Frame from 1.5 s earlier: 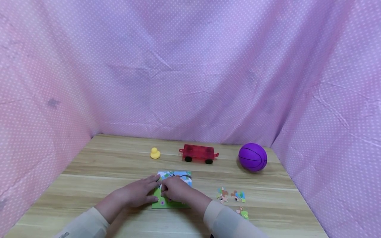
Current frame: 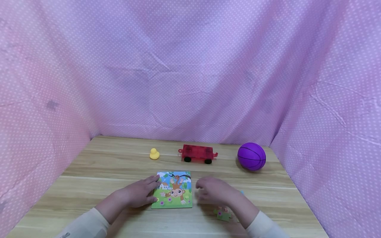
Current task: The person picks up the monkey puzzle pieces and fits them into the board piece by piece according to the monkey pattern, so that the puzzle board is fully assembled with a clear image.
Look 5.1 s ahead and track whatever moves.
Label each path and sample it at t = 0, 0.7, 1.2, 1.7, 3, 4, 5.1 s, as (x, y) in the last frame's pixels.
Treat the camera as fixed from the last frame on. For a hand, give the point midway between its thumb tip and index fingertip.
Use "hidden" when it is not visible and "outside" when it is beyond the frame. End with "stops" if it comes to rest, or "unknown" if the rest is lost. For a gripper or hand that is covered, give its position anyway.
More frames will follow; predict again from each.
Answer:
puzzle piece with monkey head and body: (223, 194) (222, 194) (221, 194) (220, 194) (183, 188) (171, 189) (171, 189)
right hand: (196, 197) (221, 211) (223, 199) (224, 198) (183, 185) (169, 192) (169, 192)

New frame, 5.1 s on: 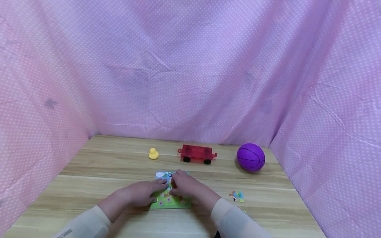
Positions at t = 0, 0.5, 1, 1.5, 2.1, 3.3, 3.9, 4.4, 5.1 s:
green puzzle piece with purple flower: (220, 213) (220, 213) (220, 213) (220, 213) (220, 213) (220, 213) (220, 213) (214, 209) (194, 195)
right hand: (168, 192) (171, 190) (173, 193) (173, 191) (173, 191) (179, 190) (217, 211) (214, 210) (192, 194)

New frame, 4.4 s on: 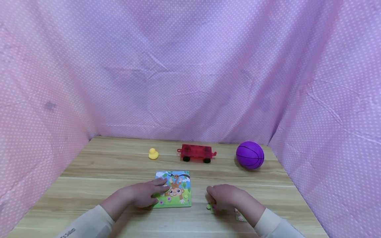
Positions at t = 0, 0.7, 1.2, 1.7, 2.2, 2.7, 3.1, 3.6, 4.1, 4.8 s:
green puzzle piece with purple flower: (214, 207) (194, 194) (174, 196) (170, 199) stops
right hand: (213, 209) (191, 193) (174, 196) (169, 197) (168, 199) (171, 200) (174, 200) (177, 201) (201, 188) (237, 194)

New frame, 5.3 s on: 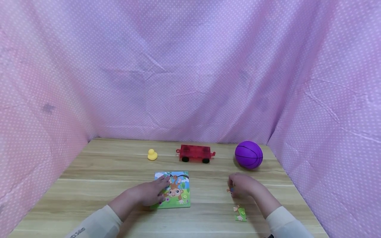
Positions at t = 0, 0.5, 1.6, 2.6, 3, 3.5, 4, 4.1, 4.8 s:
blue puzzle piece with monkey eye: (233, 191) (221, 189) (181, 184) stops
right hand: (232, 194) (219, 193) (178, 186) (177, 192) stops

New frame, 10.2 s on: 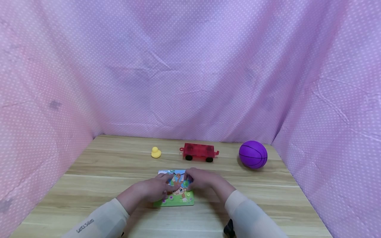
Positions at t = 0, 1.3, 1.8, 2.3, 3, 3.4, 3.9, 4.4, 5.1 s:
green corner puzzle piece with monkey hand: hidden hidden (244, 213) (242, 210) (209, 197) (194, 193) (186, 195) stops
right hand: (184, 187) (187, 185) (217, 192) (239, 212) (206, 198) (192, 190) (182, 193) stops

